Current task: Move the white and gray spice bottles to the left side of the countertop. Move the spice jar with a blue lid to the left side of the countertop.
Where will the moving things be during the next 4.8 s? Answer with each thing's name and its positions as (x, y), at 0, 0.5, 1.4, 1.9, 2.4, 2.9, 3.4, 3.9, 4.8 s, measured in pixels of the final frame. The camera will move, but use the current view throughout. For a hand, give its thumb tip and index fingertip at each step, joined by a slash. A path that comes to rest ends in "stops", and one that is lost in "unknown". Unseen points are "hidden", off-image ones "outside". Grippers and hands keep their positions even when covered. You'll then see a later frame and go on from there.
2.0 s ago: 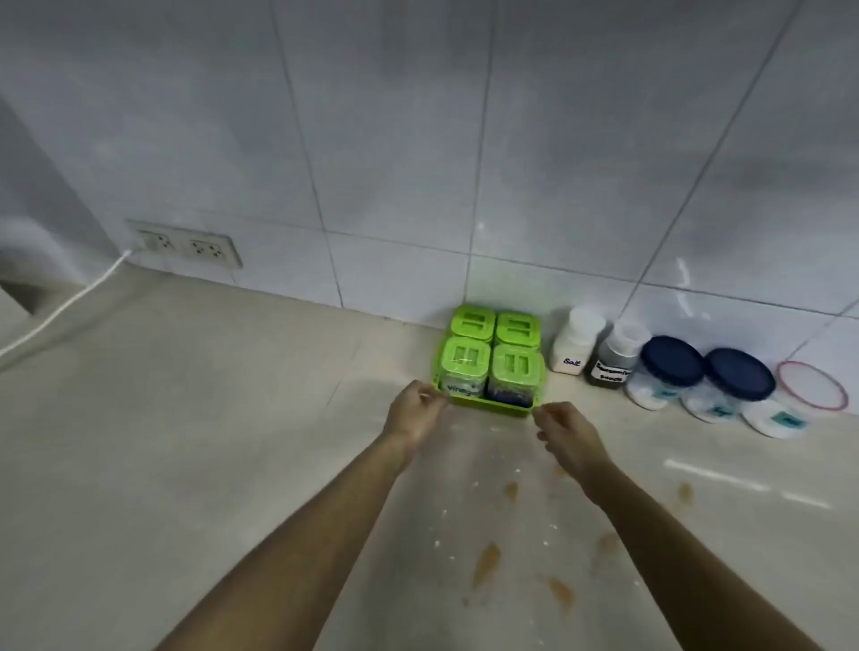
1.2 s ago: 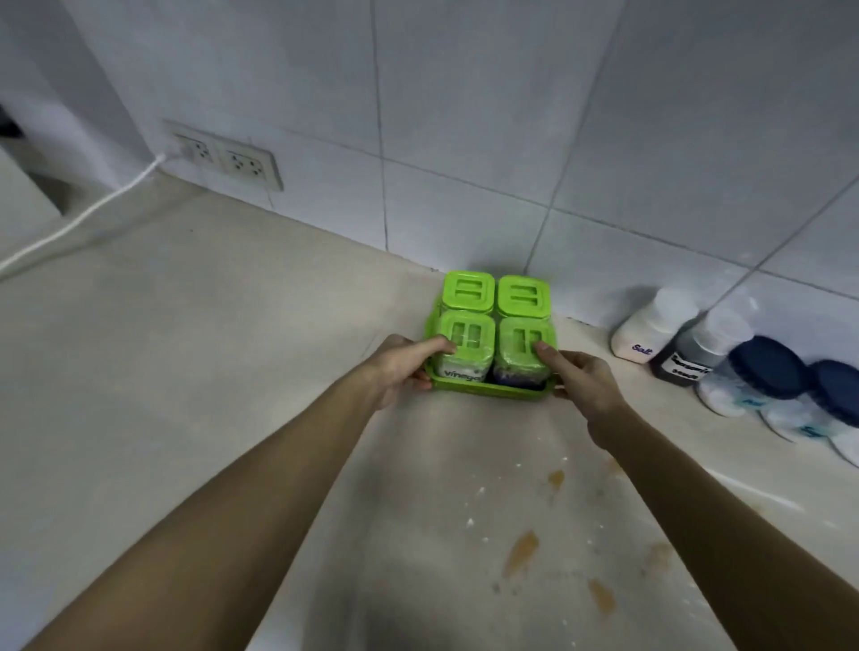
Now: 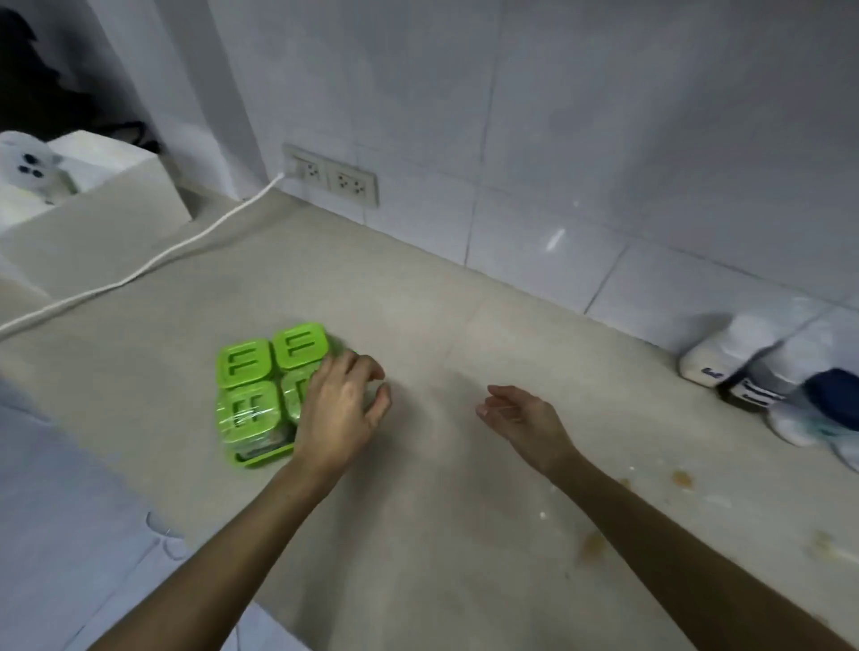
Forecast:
white salt bottle: (722, 352) (722, 352) (642, 342) (415, 326) (368, 335) (358, 319) stops
gray spice bottle: (774, 372) (774, 372) (717, 353) (499, 317) (403, 328) hidden hidden hidden (409, 315)
spice jar with blue lid: (819, 407) (819, 407) (819, 407) (819, 407) (819, 407) (819, 407) (819, 407) (829, 410) (398, 379)
spice jar with blue lid: outside outside outside outside outside outside outside outside (466, 367)
left hand: (382, 388)/(374, 385) (695, 369)/(700, 342) (657, 343)/(651, 301) (421, 321)/(411, 282) (369, 329)/(359, 291) (450, 301)/(442, 276) (822, 422)/(806, 363) outside/(849, 375) (418, 388)/(398, 348)
right hand: (476, 413)/(486, 395) (814, 395)/(830, 369) (726, 351)/(731, 310) (500, 311)/(496, 277) (406, 317)/(392, 287) (533, 362)/(530, 321) outside outside (465, 386)/(472, 336)

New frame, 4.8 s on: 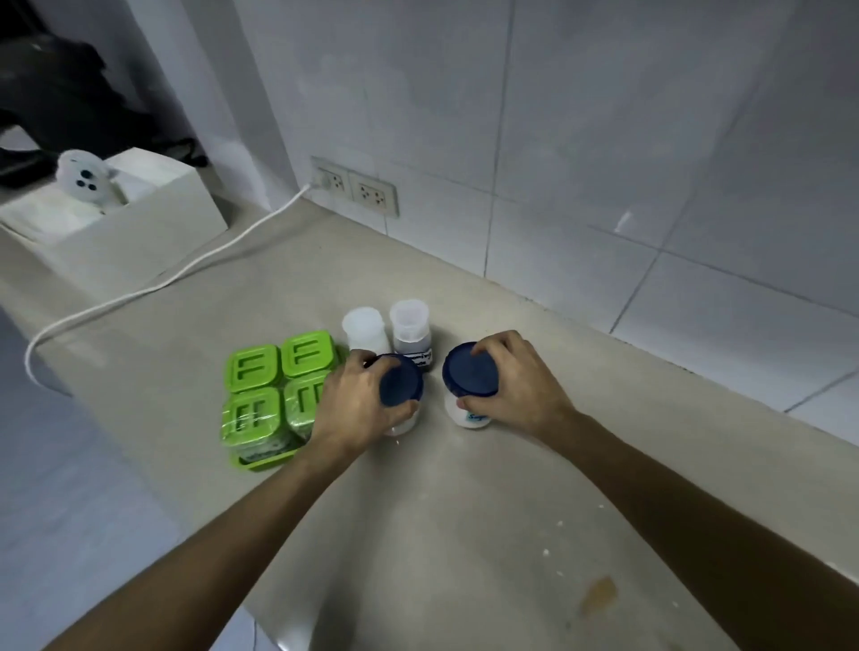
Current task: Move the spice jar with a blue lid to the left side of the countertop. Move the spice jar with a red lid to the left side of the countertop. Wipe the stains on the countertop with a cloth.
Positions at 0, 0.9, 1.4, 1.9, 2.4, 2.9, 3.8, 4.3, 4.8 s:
spice jar with blue lid: (470, 384) (450, 373) stops
spice jar with red lid: outside outside outside outside (613, 449) (442, 431) (427, 429) stops
left hand: (414, 404)/(398, 361) (707, 577)/(708, 541) outside outside (512, 539)/(517, 519) (399, 569)/(407, 559) outside outside outside
right hand: (462, 405)/(475, 352) (849, 548)/outside outside outside (595, 481)/(641, 417) (409, 467)/(468, 404) outside outside outside

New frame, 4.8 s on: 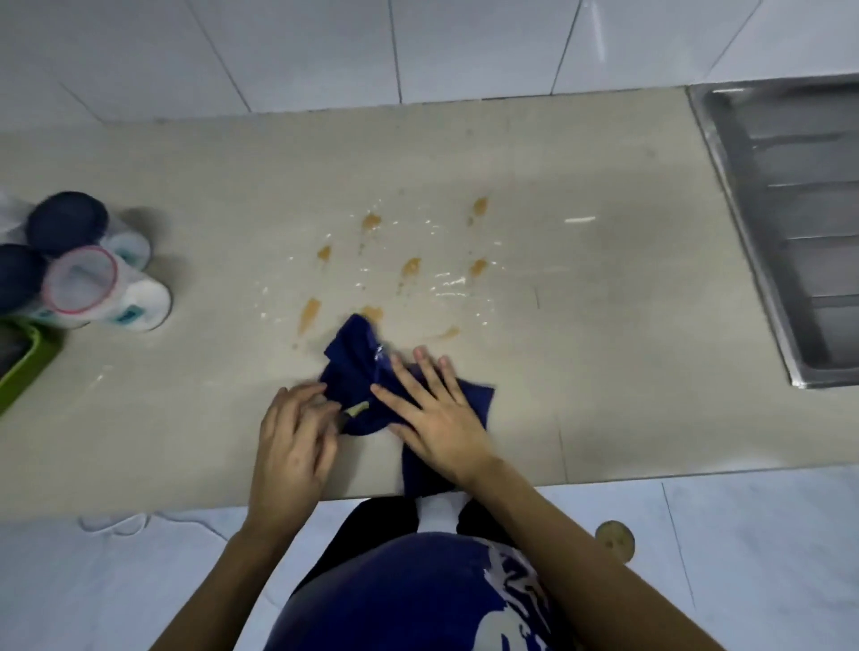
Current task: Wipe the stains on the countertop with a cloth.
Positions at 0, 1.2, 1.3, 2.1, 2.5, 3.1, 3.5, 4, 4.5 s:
dark blue cloth: (400, 400) (405, 327) (347, 328) (362, 257) (415, 249) (391, 257) (540, 170) (332, 222) (325, 238)
left hand: (329, 422)/(334, 408) (226, 383)/(231, 363) (224, 382)/(228, 360) (310, 371)/(306, 339) (348, 362)/(343, 329) (379, 349)/(362, 314) stops
right hand: (391, 421)/(378, 383) (405, 346)/(424, 314) (337, 354)/(341, 317) (353, 280)/(358, 252) (445, 267)/(441, 239) (401, 276)/(386, 250) (537, 186)/(544, 165) (358, 236)/(344, 215) (339, 261)/(335, 237)

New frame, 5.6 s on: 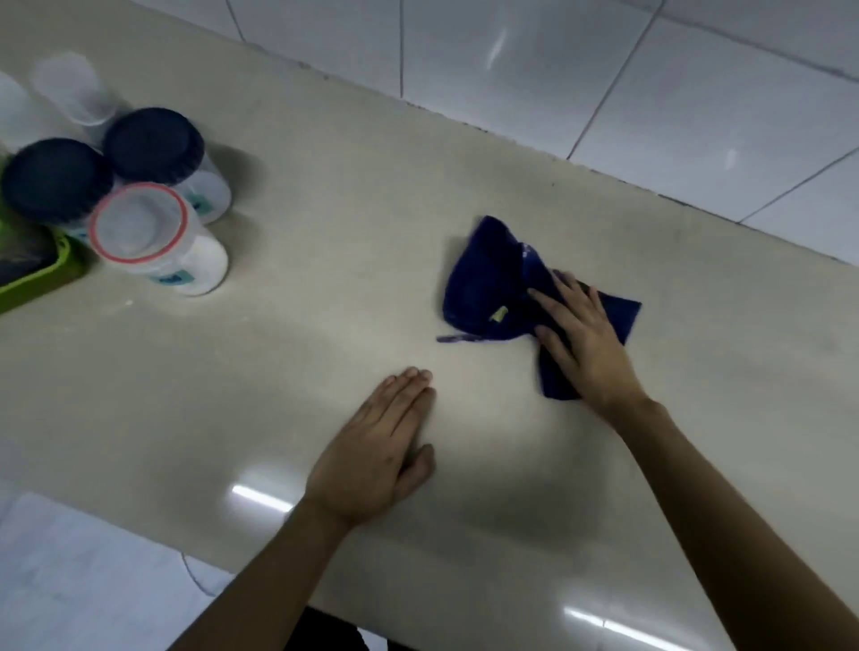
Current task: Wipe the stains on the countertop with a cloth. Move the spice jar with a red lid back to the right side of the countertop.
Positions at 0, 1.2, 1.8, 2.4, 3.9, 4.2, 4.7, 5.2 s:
spice jar with red lid: (157, 239) (157, 239) (157, 239) (157, 239) (157, 239) (157, 239) (157, 239) (191, 238)
dark blue cloth: (530, 302) (481, 318) (465, 293) (586, 378) (818, 621) (757, 552) stops
left hand: (430, 443)/(428, 388) (369, 421)/(377, 388) (280, 411)/(285, 378) (283, 431)/(293, 396) (453, 522)/(459, 468) (283, 449)/(283, 408) (162, 362)/(155, 332) (158, 360)/(152, 330)
right hand: (542, 325)/(535, 291) (457, 345)/(466, 304) (414, 315)/(432, 270) (562, 418)/(582, 373) outside/(833, 637) (496, 479)/(509, 442) (217, 349)/(234, 291) (133, 278)/(179, 198)

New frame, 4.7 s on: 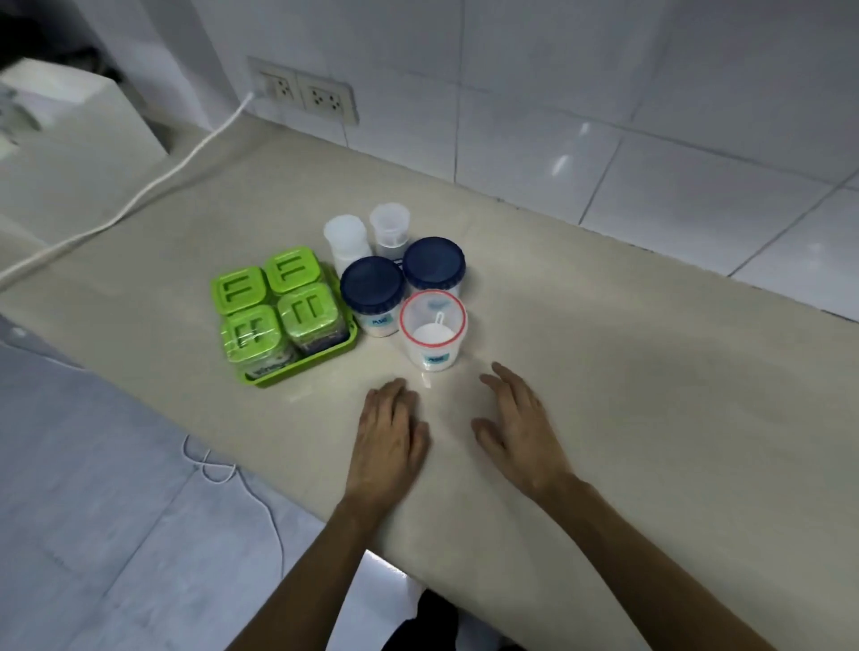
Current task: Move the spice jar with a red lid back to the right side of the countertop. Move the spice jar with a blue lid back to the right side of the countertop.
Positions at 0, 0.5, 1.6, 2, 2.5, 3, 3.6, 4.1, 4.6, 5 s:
spice jar with blue lid: (374, 295) (374, 295) (374, 295) (374, 295) (374, 295) (377, 290) (539, 316) (764, 288) (782, 284) (771, 287)
spice jar with blue lid: (435, 268) (435, 268) (435, 268) (435, 268) (435, 268) (426, 276) (658, 309) (829, 310) (833, 305) (855, 307)
spice jar with red lid: (434, 329) (446, 327) outside outside stops
left hand: (419, 423)/(408, 397) (413, 420)/(404, 396) (705, 437)/(692, 411) (698, 435)/(691, 407) (472, 384)/(464, 348) (394, 306)/(353, 281) (583, 337)/(547, 286) (795, 310)/(766, 254) (813, 300)/(786, 249) (692, 312)/(688, 299)
right hand: (476, 416)/(486, 371) (427, 357)/(464, 302) outside outside (579, 354)/(584, 328) (417, 295)/(421, 242) (665, 329)/(690, 279) (832, 314)/outside (838, 305)/outside (778, 333)/(804, 310)

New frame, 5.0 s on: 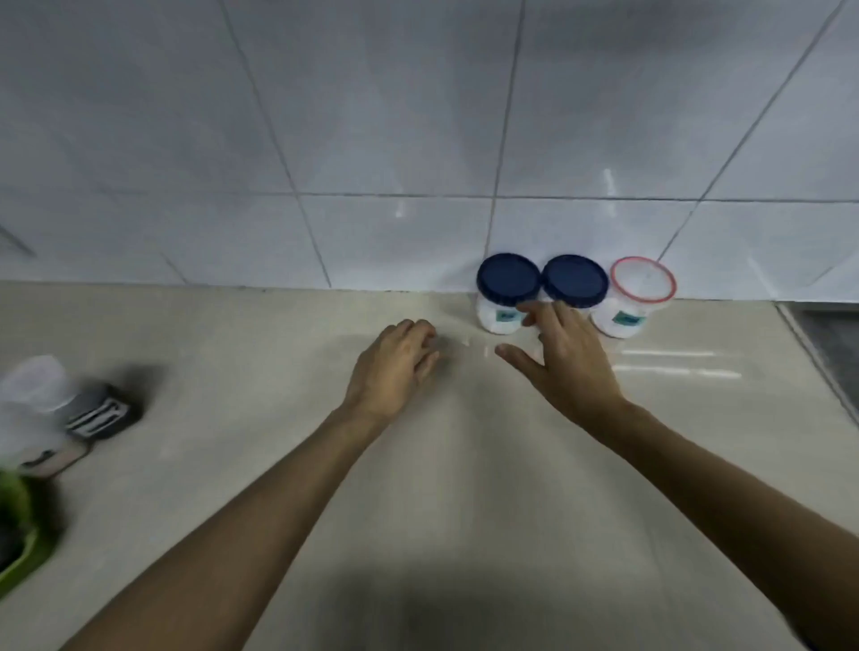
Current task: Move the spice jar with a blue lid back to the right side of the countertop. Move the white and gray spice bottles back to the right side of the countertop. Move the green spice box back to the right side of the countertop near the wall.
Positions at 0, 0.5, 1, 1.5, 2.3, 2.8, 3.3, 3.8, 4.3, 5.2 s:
green spice box: (19, 530) (19, 530) (19, 530) (19, 530) (19, 530) (19, 530) (19, 530) outside (266, 365) (315, 316)
white salt bottle: (34, 443) (43, 437) (51, 431) (253, 375) (417, 283) (432, 285) stops
gray spice bottle: (74, 400) (74, 400) (78, 405) (356, 341) (458, 286) (474, 288) stops
left hand: (422, 357)/(419, 343) outside outside (208, 368)/(215, 330) (415, 265)/(409, 237) (337, 469)/(330, 462) outside outside (191, 390)/(190, 383) (237, 341)/(253, 363)
right hand: (489, 356)/(508, 321) (134, 424)/(152, 364) (22, 410)/(8, 372) (323, 335)/(319, 300) (443, 265)/(452, 232) (382, 412)/(383, 399) (19, 574)/(65, 524) outside (272, 371)/(305, 378) (363, 345)/(414, 345)

